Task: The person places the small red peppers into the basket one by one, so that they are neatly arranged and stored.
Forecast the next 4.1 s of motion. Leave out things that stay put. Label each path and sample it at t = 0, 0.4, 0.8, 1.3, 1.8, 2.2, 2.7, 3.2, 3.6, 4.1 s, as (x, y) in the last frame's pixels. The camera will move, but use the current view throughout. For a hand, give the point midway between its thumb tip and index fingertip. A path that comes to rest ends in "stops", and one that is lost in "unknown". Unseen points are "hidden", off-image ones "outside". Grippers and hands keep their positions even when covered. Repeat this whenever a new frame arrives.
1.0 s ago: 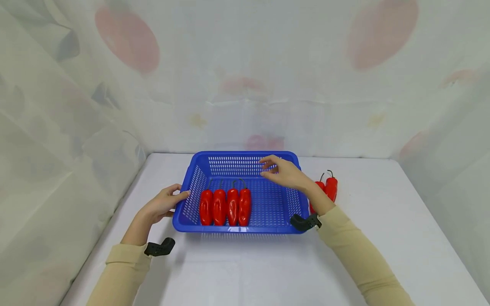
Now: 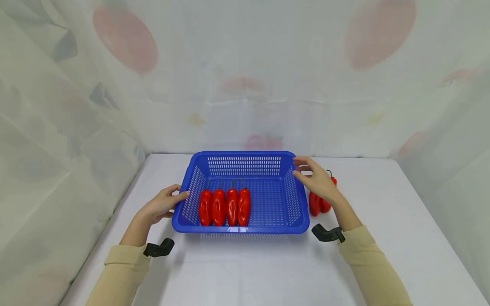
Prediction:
right hand: (290, 166) (313, 165) (327, 167) (333, 176) (333, 183) (331, 185) stops

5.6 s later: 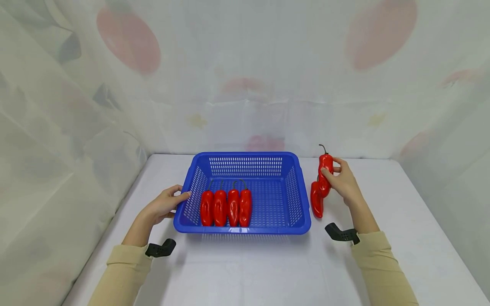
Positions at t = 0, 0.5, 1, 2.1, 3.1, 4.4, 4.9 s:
small red pepper: (325, 175) (315, 171) (300, 170) (272, 182) (263, 193) (261, 205) (258, 207)
right hand: (325, 163) (315, 157) (299, 157) (266, 169) (256, 181) (255, 192) (252, 195)

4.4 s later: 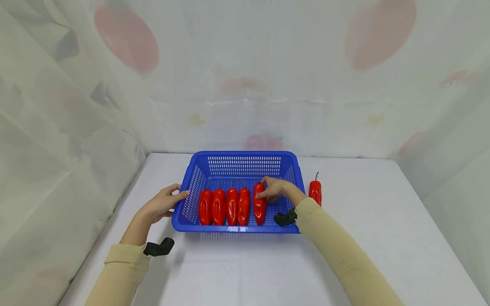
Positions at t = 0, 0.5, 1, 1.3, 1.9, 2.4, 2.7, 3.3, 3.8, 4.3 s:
right hand: (254, 192) (251, 195) (250, 195) (251, 195) (252, 192) (252, 184) (251, 181) (257, 171) (271, 163) (290, 161)

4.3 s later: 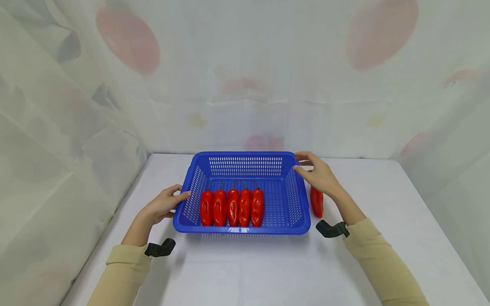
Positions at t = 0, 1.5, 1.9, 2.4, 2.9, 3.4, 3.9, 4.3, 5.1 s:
right hand: (291, 161) (321, 174) (320, 179) (318, 183) (315, 185) (313, 187) (313, 186) (314, 186) (314, 179)

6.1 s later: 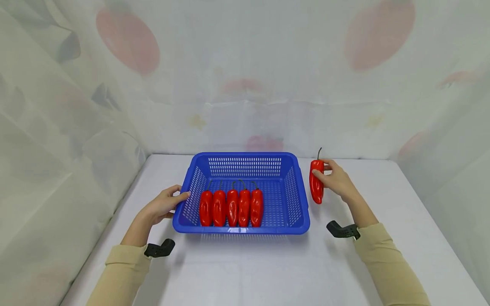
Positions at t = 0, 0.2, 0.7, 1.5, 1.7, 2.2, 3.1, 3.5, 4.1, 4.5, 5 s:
small red pepper: (316, 181) (316, 179) (311, 176) (296, 175) (291, 176) (283, 180) (274, 187) (272, 191) (270, 197) (269, 200) (270, 202)
right hand: (313, 166) (312, 164) (308, 160) (291, 160) (286, 161) (278, 165) (267, 173) (264, 177) (263, 183) (263, 186) (263, 189)

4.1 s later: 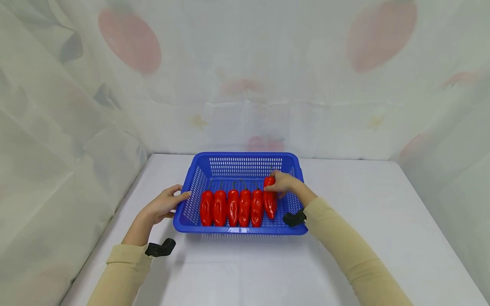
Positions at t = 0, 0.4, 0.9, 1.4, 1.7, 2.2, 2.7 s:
small red pepper: (270, 197) (270, 200) (271, 202) (272, 205) (271, 207) (271, 208) hidden
right hand: (263, 183) (264, 186) (263, 189) (264, 196) stops

